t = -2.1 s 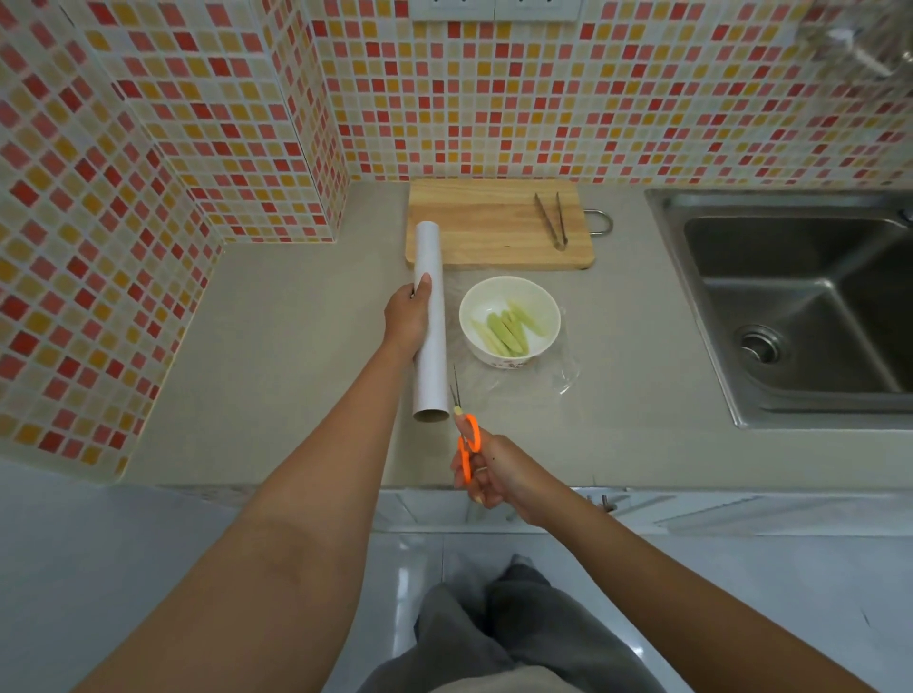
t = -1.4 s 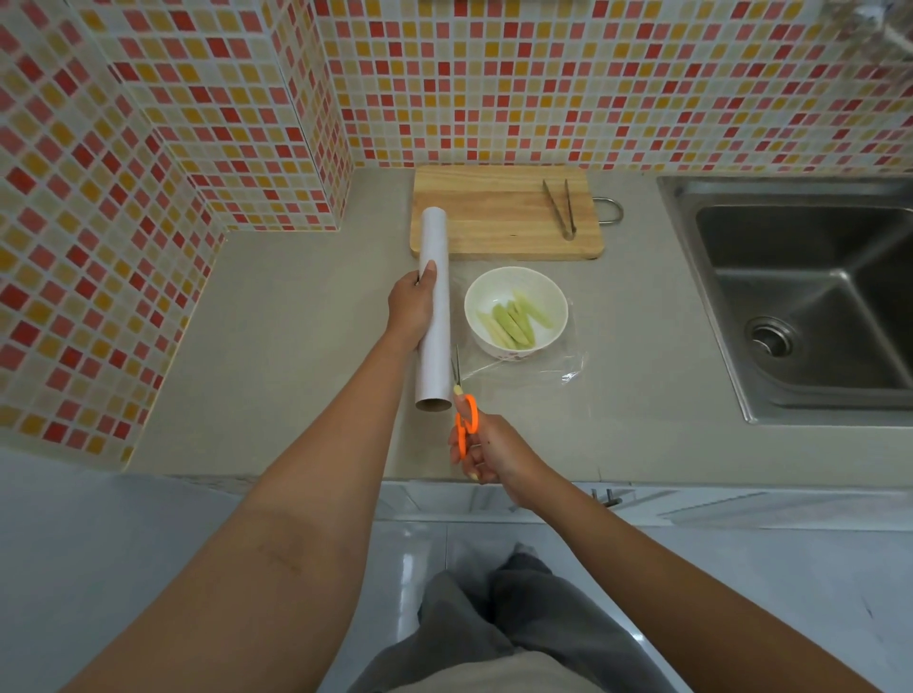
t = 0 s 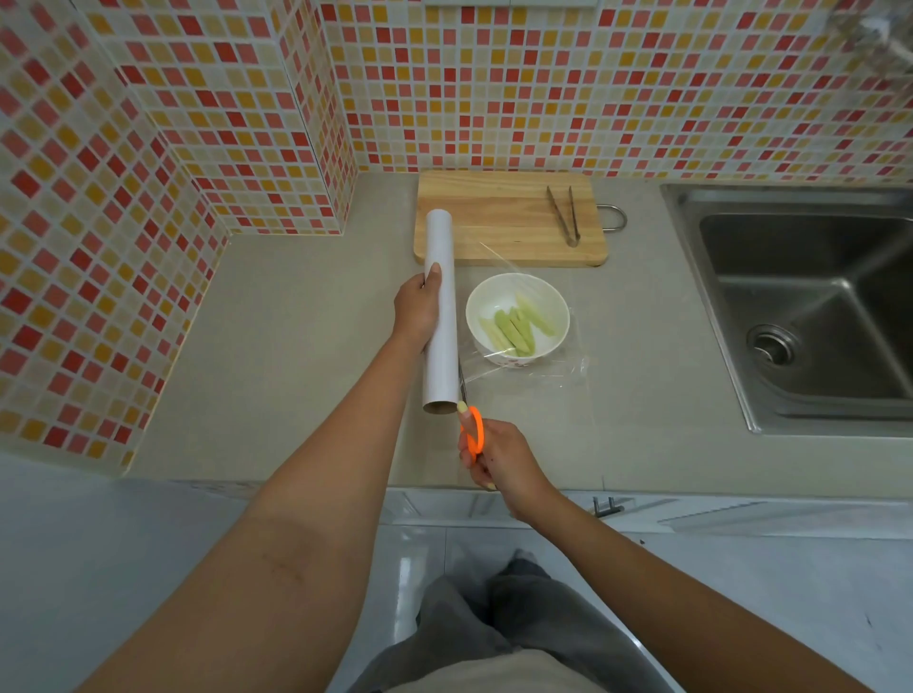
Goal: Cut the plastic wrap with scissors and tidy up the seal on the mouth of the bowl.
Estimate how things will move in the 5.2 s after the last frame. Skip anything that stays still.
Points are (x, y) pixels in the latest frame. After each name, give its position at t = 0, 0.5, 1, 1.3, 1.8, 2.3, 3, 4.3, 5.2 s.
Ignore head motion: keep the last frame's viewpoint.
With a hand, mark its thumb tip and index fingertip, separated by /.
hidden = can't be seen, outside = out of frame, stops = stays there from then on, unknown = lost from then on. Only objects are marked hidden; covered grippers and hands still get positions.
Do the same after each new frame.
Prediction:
orange-handled scissors: (468, 413) (465, 400) (467, 391) (464, 378) (463, 368) (463, 349) (463, 323) (463, 267) (460, 238)
right hand: (461, 408)/(464, 452) (453, 386)/(457, 443) (458, 381)/(461, 435) (455, 365)/(458, 419) (455, 358)/(458, 411) (453, 341)/(456, 393) (455, 317)/(458, 364) (455, 260)/(454, 307) (453, 232)/(457, 270)

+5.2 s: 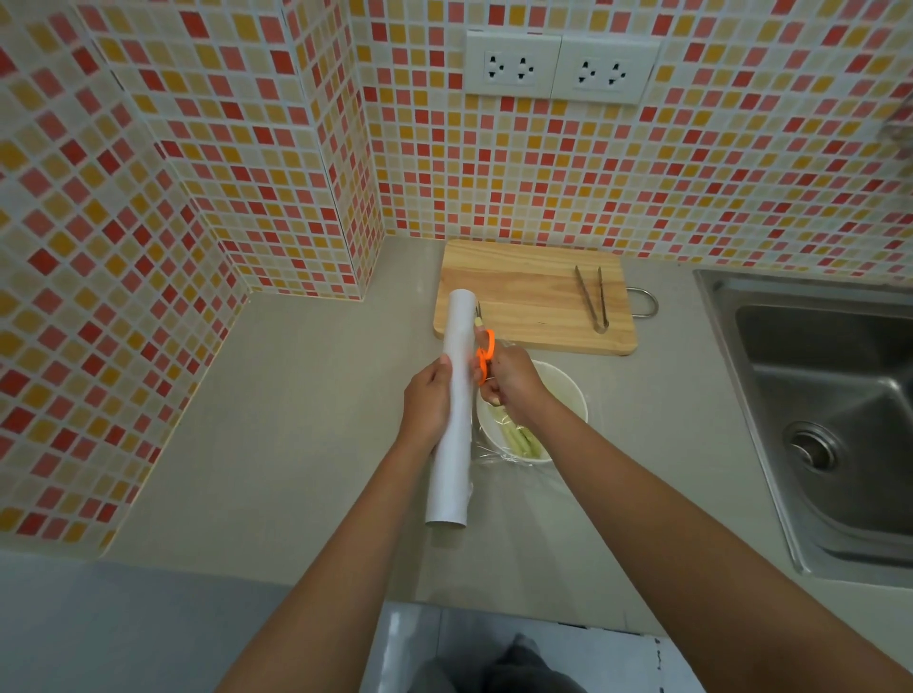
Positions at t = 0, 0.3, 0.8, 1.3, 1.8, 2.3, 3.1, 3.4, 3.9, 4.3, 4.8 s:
white roll of plastic wrap: (456, 406) (455, 404) (452, 405) (442, 408) (437, 438) (430, 451) (424, 431) stops
orange-handled scissors: (484, 340) (483, 329) (483, 316) (525, 299) (627, 392) (621, 447) (633, 418) (647, 459) stops
clear sheet of plastic wrap: (525, 437) (525, 437) (525, 437) (525, 437) (525, 437) (525, 437) (550, 430) (554, 421) (547, 408) stops
left hand: (445, 359)/(458, 389) (444, 356)/(459, 383) (440, 357)/(449, 385) (428, 357)/(438, 381) (434, 384)/(428, 400) (437, 403)/(413, 400) (485, 369)/(484, 394) (484, 369)/(492, 385) (480, 371)/(491, 381) (477, 371)/(484, 388) (484, 374)/(490, 392)
right hand: (476, 324)/(477, 364) (475, 316)/(474, 356) (474, 301)/(472, 342) (518, 291)/(513, 329) (628, 403)/(629, 434) (636, 465)/(648, 471) (643, 440)/(654, 444) (617, 395)/(619, 407) (577, 374)/(567, 363) (588, 373)/(568, 398) (592, 372)/(586, 355)

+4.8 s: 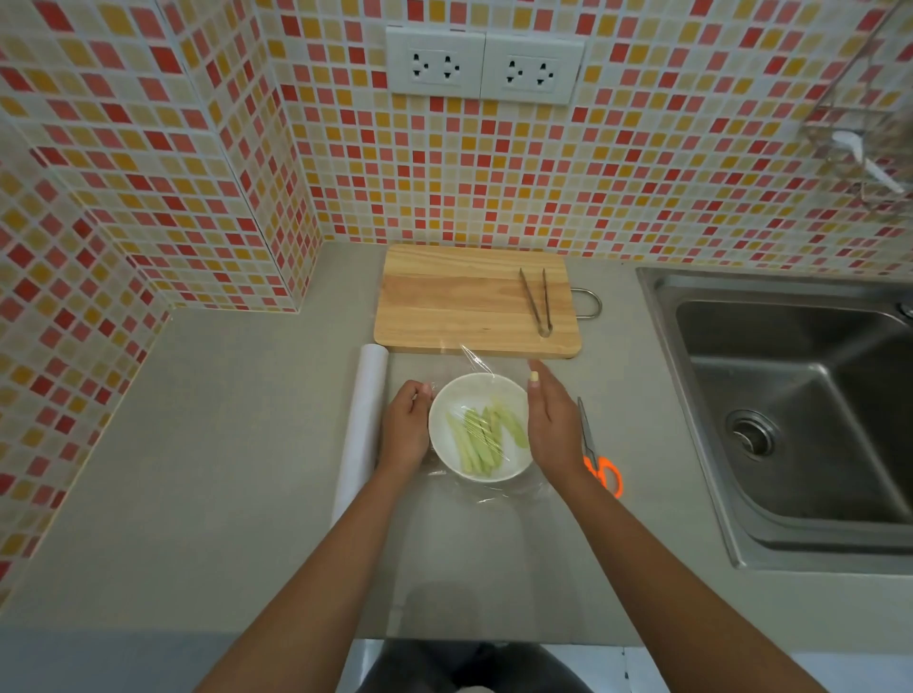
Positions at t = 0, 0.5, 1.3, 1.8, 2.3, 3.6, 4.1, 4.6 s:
left hand: (425, 388)/(432, 406) (433, 399)/(440, 407) (436, 398)/(454, 406) (410, 409)/(445, 385) (442, 377)/(454, 365) (458, 364)/(470, 349) (427, 389)/(445, 424) (424, 390)/(433, 413)
right hand: (532, 381)/(527, 363) (519, 384)/(503, 372) (517, 383)/(502, 373) (518, 384)/(503, 375) (537, 387)/(513, 378) (534, 366)/(508, 369) (546, 380)/(521, 380) (525, 383)/(511, 374)

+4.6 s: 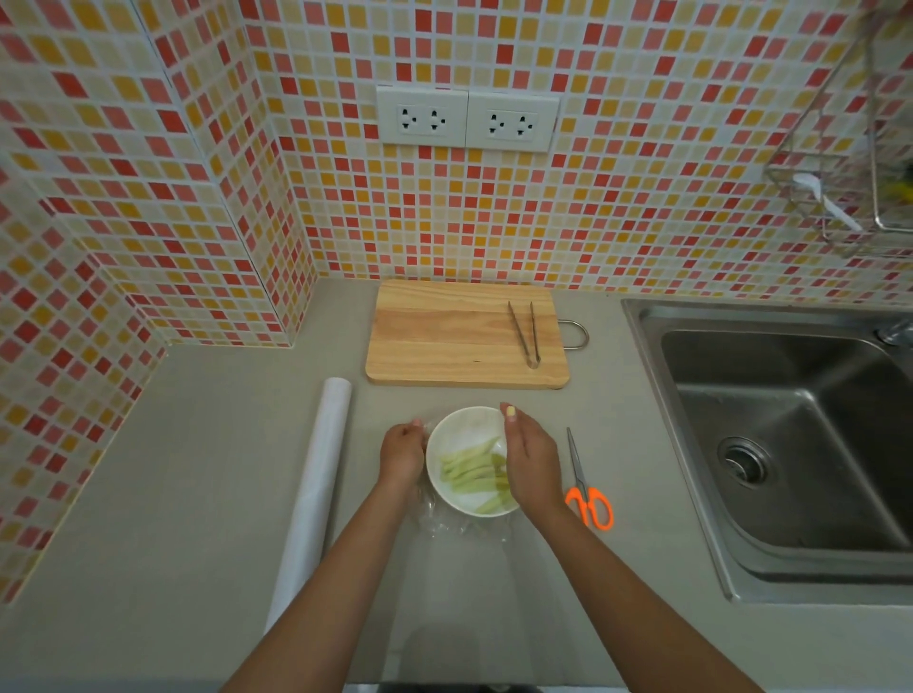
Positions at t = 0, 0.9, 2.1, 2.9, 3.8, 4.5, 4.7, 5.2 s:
left hand: (414, 423)/(423, 446) (425, 426)/(433, 413) (432, 388)/(452, 396) (427, 399)/(445, 406) (417, 401)/(441, 399) (406, 410)/(419, 401) (416, 421)/(426, 408) (423, 396)/(438, 395)
right hand: (513, 414)/(500, 406) (510, 417)/(499, 413) (522, 399)/(488, 416) (534, 420)/(500, 439) (529, 424)/(501, 432) (509, 398)/(498, 396) (505, 413)/(488, 405) (522, 425)/(505, 418)

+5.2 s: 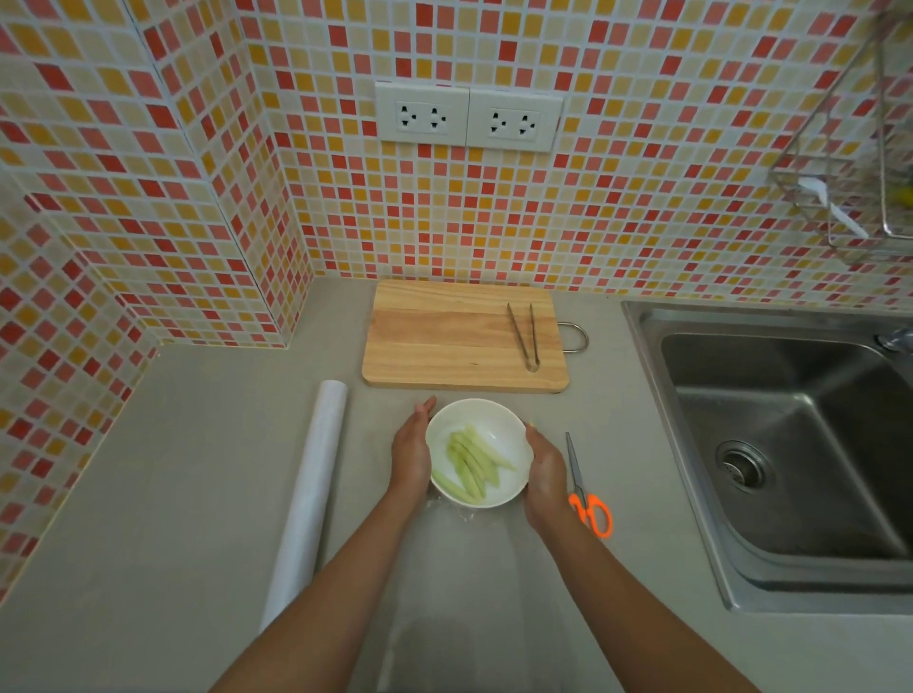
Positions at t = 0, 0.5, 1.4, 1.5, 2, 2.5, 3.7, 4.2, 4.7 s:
left hand: (420, 401)/(436, 399) (415, 427)/(442, 418) (397, 428)/(437, 416) (398, 432)/(438, 420) (409, 416)/(445, 417) (400, 413)/(434, 404) (408, 399)/(429, 394) (415, 400)/(439, 387) (404, 405)/(421, 393)
right hand: (521, 430)/(504, 423) (522, 429)/(501, 427) (526, 428)/(512, 425) (526, 430)/(512, 424) (531, 410)/(504, 408) (527, 429)/(514, 416) (551, 412)/(510, 412) (540, 426)/(499, 417) (536, 402)/(493, 405)

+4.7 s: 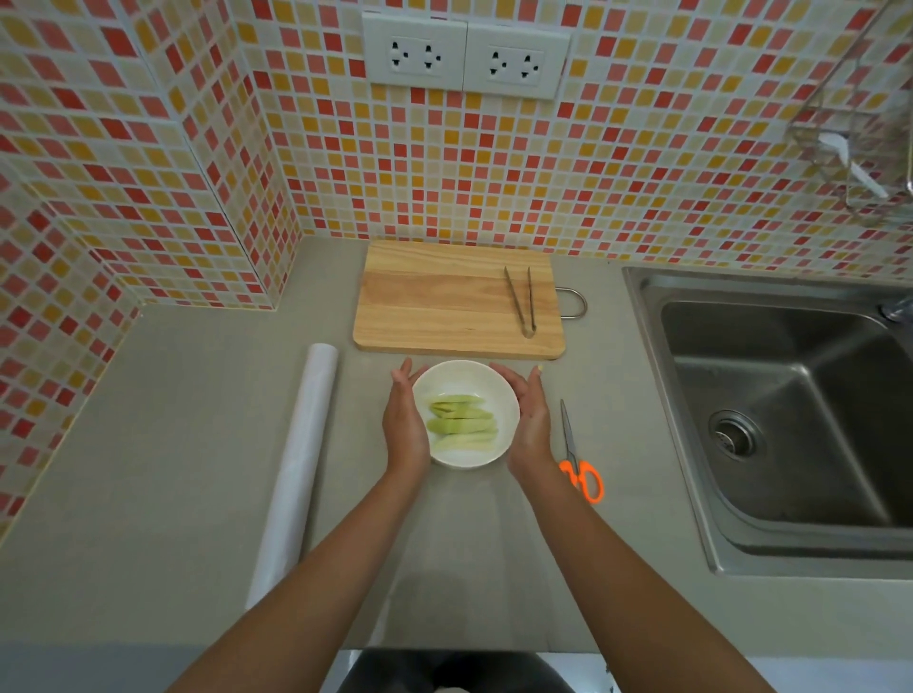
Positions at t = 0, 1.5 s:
clear sheet of plastic wrap: (465, 413) (468, 394)
left hand: (394, 369)/(412, 357) (421, 379)/(438, 363)
right hand: (531, 368)/(487, 370) (517, 396)/(500, 383)

